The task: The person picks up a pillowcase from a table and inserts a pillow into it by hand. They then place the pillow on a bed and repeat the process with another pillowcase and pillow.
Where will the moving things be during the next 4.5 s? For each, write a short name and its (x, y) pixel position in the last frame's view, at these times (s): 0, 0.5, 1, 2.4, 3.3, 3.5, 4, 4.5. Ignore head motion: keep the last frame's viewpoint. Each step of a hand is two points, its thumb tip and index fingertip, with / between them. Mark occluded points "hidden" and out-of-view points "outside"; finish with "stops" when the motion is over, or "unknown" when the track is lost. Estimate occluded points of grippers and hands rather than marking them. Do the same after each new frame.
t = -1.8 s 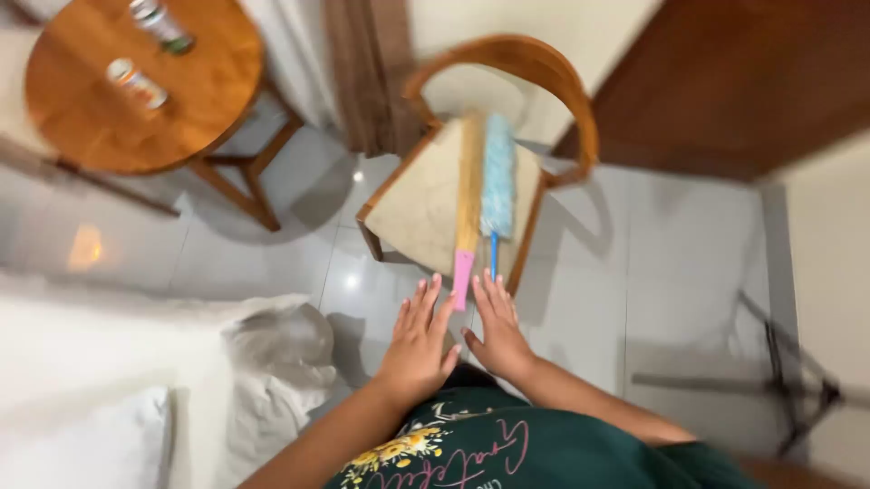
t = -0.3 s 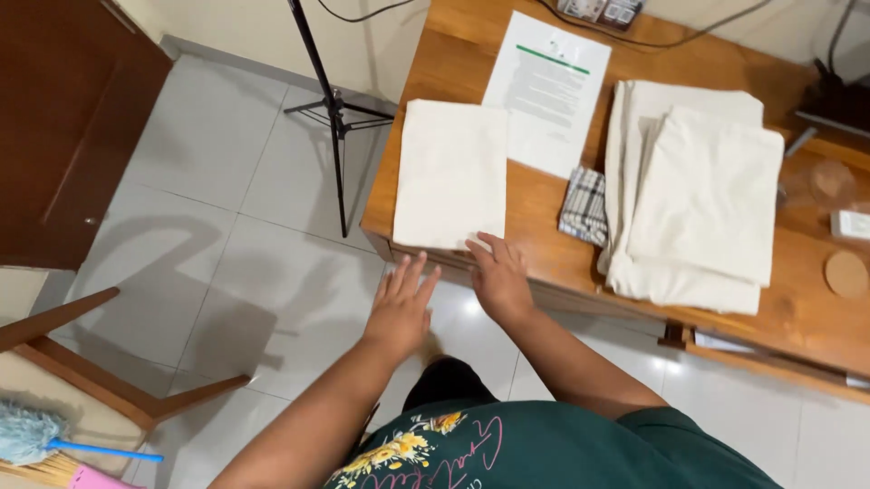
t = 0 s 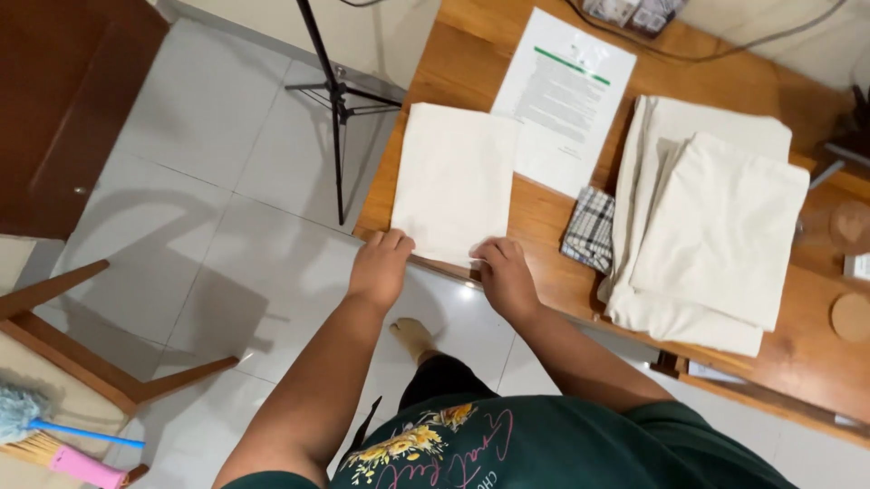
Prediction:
cream pillowcase: (454, 183) (333, 431) outside outside outside outside outside outside
left hand: (395, 263)/(412, 246) (220, 442)/(212, 439) outside outside outside outside outside outside
right hand: (481, 264)/(476, 256) (372, 349)/(374, 348) outside outside outside outside outside outside

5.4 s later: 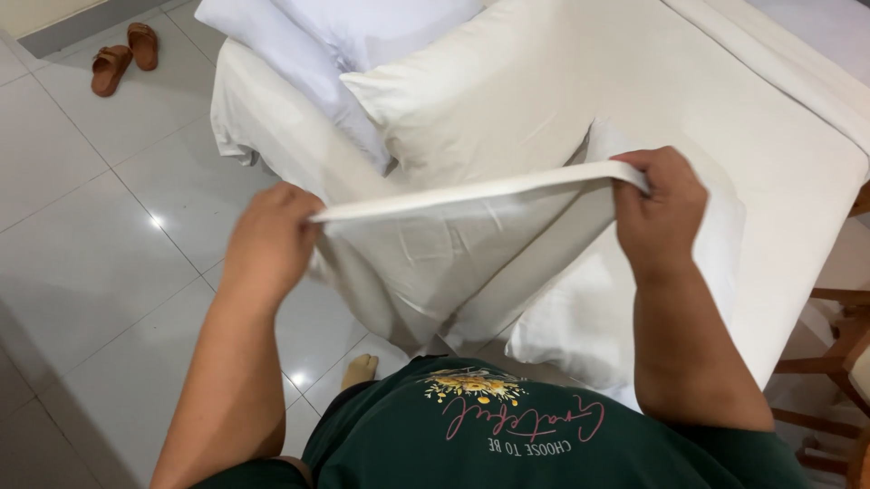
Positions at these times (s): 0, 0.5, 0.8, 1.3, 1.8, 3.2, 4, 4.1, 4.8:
cream pillowcase: (459, 244) (477, 224) (485, 254) (588, 285) (556, 275) (539, 288) (545, 262) (550, 264) (473, 286)
left hand: (315, 227)/(323, 215) (246, 180)/(246, 158) (430, 242)/(435, 210) (450, 332)/(460, 317) (303, 221)/(302, 211) (458, 247)/(457, 247) (482, 265)/(484, 264) (469, 241)/(469, 241) (461, 257)/(471, 256)
right hand: (623, 169)/(621, 169) (713, 141)/(728, 166) (576, 238)/(618, 163) (686, 232)/(685, 218) outside/(841, 275) (615, 262)/(608, 249) (604, 242)/(610, 194) (612, 234)/(615, 197) (512, 282)/(503, 259)

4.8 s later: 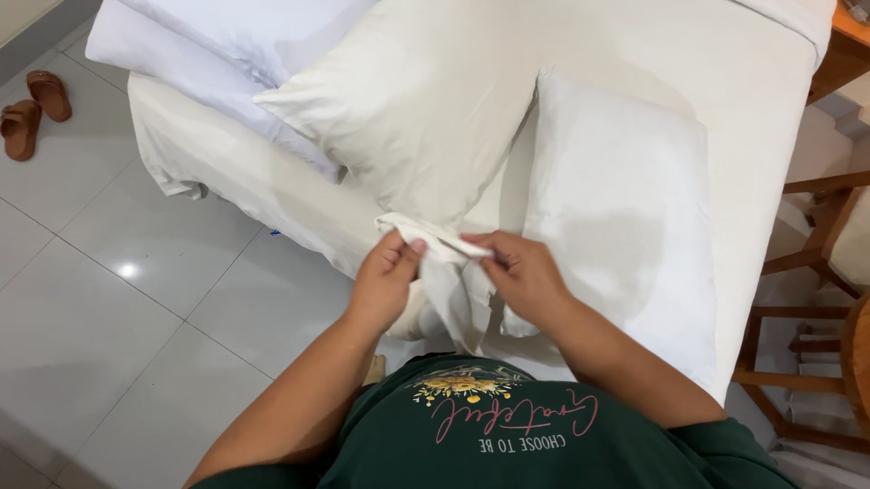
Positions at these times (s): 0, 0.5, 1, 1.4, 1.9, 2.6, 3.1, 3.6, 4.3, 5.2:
cream pillowcase: (442, 274) (412, 283) (403, 299) (384, 290) (383, 324) (363, 353) (372, 370) (368, 351) (401, 377) (384, 379)
left hand: (424, 247)/(434, 243) (281, 249)/(296, 239) (241, 374)/(234, 352) (329, 290)/(337, 270) (313, 327)/(305, 306) (283, 398)/(277, 377) (296, 385)/(300, 366) (278, 413)/(279, 391) (345, 434)/(334, 401) (322, 422)/(302, 392)
right hand: (480, 262)/(466, 241) (528, 247)/(538, 219) (512, 211)/(491, 201) (419, 277)/(415, 260) (439, 307)/(419, 282) (424, 262)/(411, 248) (420, 310)/(397, 303) (429, 277)/(412, 267) (441, 343)/(429, 341) (449, 353)/(449, 346)

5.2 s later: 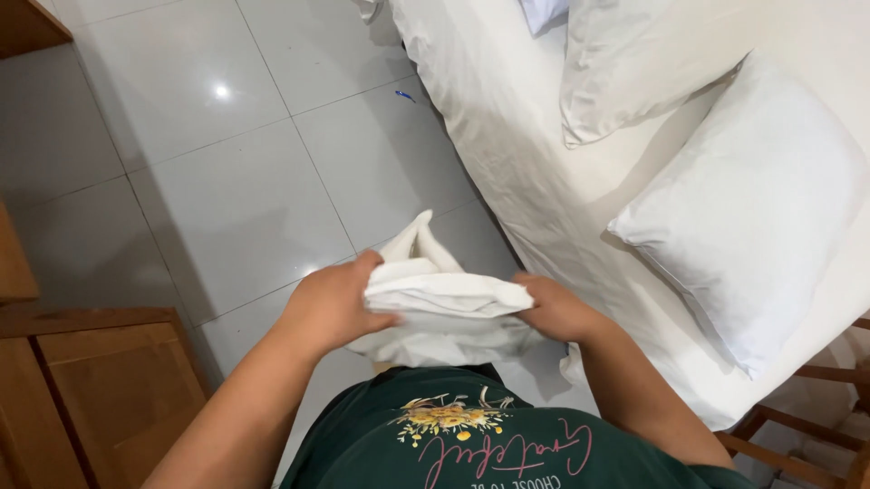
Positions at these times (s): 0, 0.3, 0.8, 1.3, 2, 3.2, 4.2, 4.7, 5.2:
cream pillowcase: (442, 299) (428, 299) (430, 296) (516, 299) (624, 165) (621, 154) (596, 162) (589, 164) (574, 166)
white pillow: (745, 215) (745, 215) (745, 215) (745, 215) (745, 215) (737, 280) (810, 250) (677, 288) (683, 267)
left hand: (381, 301)/(376, 266) (369, 277)/(368, 258) (355, 248)/(359, 231) (446, 321)/(460, 291) (606, 149)/(601, 162) (636, 125)/(619, 139) (602, 156)/(589, 169) (599, 197)/(584, 191) (582, 207)/(563, 208)
right hand: (504, 312)/(502, 306) (493, 338)/(481, 305) (512, 347)/(505, 319) (578, 301)/(564, 289) (673, 237)/(714, 190) (686, 300)/(728, 276) (741, 215)/(734, 210) (733, 202)/(748, 207) (724, 215)/(718, 226)

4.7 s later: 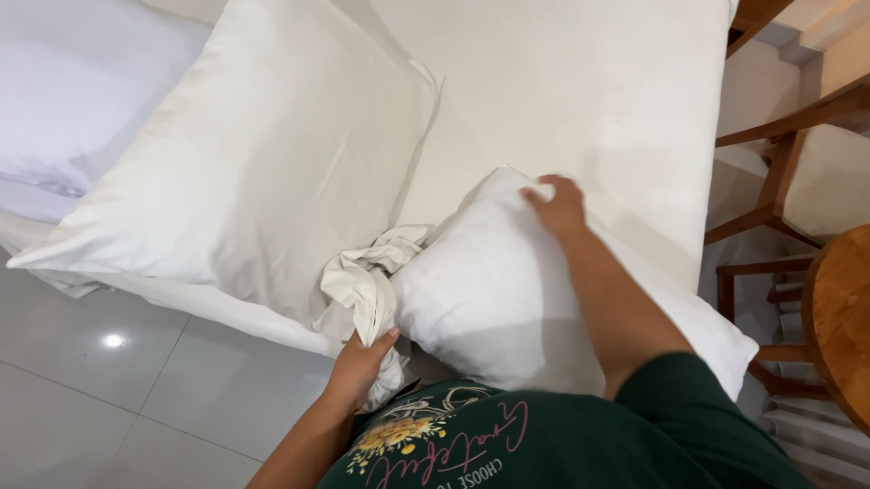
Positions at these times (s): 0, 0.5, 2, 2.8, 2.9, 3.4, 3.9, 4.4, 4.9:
cream pillowcase: (367, 299) (366, 294) (326, 279) (397, 251) (398, 253) (388, 270) (370, 247) (447, 180) (362, 229)
white pillow: (544, 299) (524, 299) (526, 284) (535, 303) (531, 304) (534, 286) (513, 276) (537, 237) (496, 248)
left hand: (395, 330)/(389, 314) (398, 332)/(393, 327) (359, 280)/(330, 279) (388, 319)/(432, 302) (366, 328)/(377, 286) (428, 381)/(428, 363) (414, 318)/(407, 299) (464, 329)/(462, 305) (395, 352)/(400, 333)
right hand: (522, 193)/(540, 181) (512, 237)/(525, 230) (533, 285)/(512, 274) (457, 298)/(439, 288) (465, 297)/(437, 282) (421, 233)/(424, 214) (420, 309)/(417, 276) (503, 179)/(501, 161) (434, 244)/(422, 232)

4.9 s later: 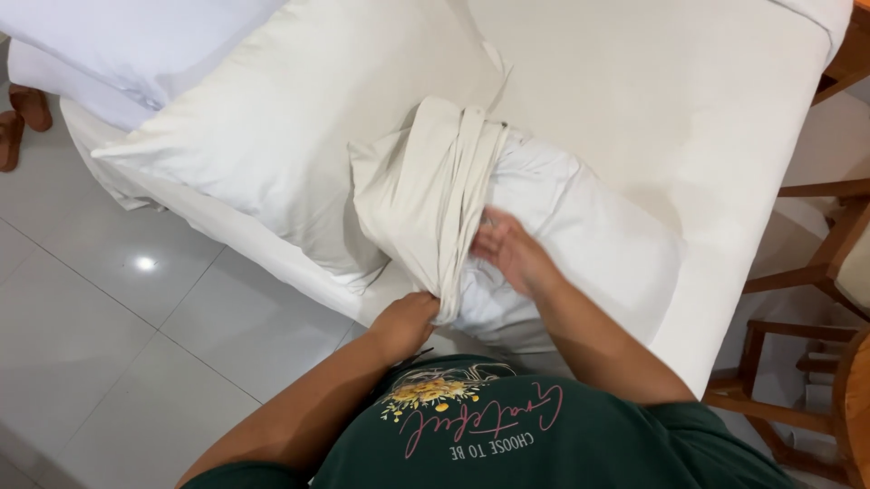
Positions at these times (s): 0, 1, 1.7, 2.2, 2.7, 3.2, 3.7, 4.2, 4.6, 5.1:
cream pillowcase: (424, 201) (461, 253) (459, 266) (451, 269) (437, 259) (427, 252) (420, 234) (454, 245) (472, 270) (531, 222)
white pillow: (551, 244) (568, 276) (564, 282) (556, 289) (554, 285) (550, 272) (538, 264) (549, 278) (563, 284) (651, 232)
left hand: (431, 326)/(439, 309) (431, 292)/(421, 288) (364, 275)/(338, 244) (443, 277)/(411, 263) (457, 301)/(447, 298) (455, 299)/(461, 286) (340, 286)/(303, 270) (361, 277)/(331, 246) (474, 177)/(448, 167) (519, 208)/(496, 167)
right hand: (492, 227)/(480, 216) (534, 213)/(514, 206) (574, 251)/(554, 241) (560, 259)/(534, 242) (502, 268)/(508, 234) (459, 255)/(457, 212) (515, 236)/(491, 222) (564, 271)/(552, 263) (589, 314)/(579, 311) (664, 306)/(660, 298)

